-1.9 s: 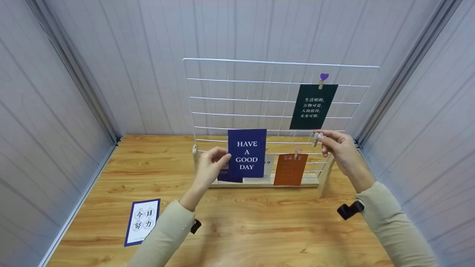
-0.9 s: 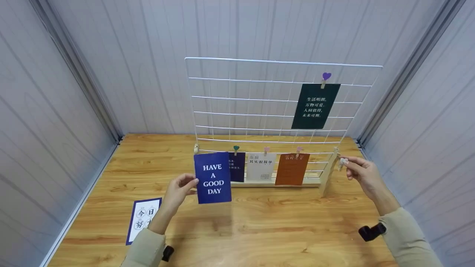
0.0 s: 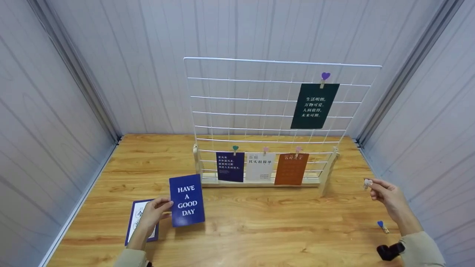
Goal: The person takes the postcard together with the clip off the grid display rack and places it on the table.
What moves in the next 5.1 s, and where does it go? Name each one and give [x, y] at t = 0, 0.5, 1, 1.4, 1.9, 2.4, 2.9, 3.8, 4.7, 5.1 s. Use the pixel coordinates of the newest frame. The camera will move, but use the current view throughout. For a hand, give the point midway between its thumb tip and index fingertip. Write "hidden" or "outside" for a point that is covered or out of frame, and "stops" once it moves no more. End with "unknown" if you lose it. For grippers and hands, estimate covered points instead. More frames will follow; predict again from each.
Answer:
blue HAVE A GOOD DAY postcard: [187, 200] [182, 205] [179, 213] [176, 217] stops
white heart clip: [367, 183] [371, 197] [372, 207] [371, 214] [373, 219] [373, 221] hidden hidden hidden hidden
left hand: [171, 201] [168, 204] [162, 211] [160, 214] [160, 215] [159, 216] [159, 213] [177, 195] [197, 192] [205, 191]
right hand: [364, 180] [367, 192] [370, 204] [367, 212] [371, 217] [372, 220] [375, 222] [370, 213] [353, 198] [343, 192]

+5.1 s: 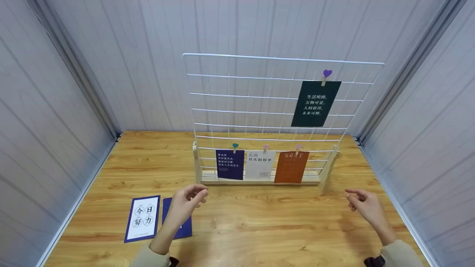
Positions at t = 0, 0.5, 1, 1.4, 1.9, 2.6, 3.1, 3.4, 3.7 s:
left hand: [205, 189] [219, 188] [235, 185] [243, 182] [255, 176] [262, 161] [271, 147] [275, 138] [280, 130]
right hand: [343, 191] [335, 187] [326, 179] [323, 174] [324, 164] [326, 149] [328, 135] [328, 126] [329, 116]

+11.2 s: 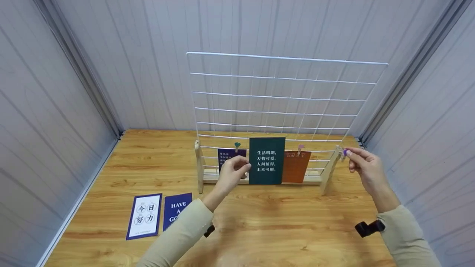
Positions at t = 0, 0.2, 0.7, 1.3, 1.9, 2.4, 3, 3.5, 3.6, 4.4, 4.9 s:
dark green postcard: [266, 161] [263, 165] [249, 179] [231, 195] [218, 206] [214, 214] [210, 217] stops
purple heart clip: [345, 154] [346, 160] [351, 173] [357, 185] [364, 198] [369, 210] [373, 219] [373, 222] stops
left hand: [248, 163] [245, 167] [232, 181] [215, 196] [202, 207] [197, 212] [194, 216] [193, 215] [193, 215] [198, 203] [205, 197]
right hand: [343, 149] [345, 156] [350, 170] [357, 182] [364, 197] [366, 206] [371, 218] [372, 221] [372, 221] [371, 215] [363, 202]

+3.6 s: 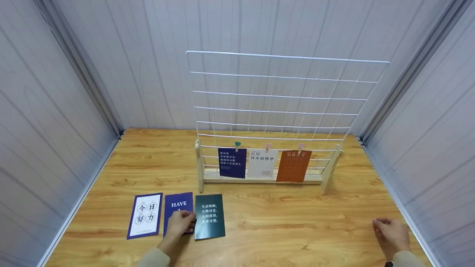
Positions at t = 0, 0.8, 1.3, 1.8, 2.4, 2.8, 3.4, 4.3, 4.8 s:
left hand: [193, 214] [198, 203] [205, 196] [207, 194] [210, 190] [212, 189] [219, 183] [224, 175] [220, 168]
right hand: [373, 220] [372, 214] [364, 201] [348, 194] [329, 192] [316, 193] [299, 189] [271, 177] [262, 169]

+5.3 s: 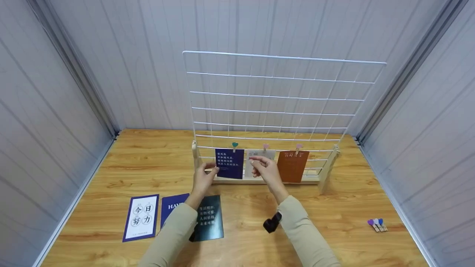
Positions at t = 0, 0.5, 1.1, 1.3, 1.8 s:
right hand: [248, 158] [241, 148] [235, 143] stops

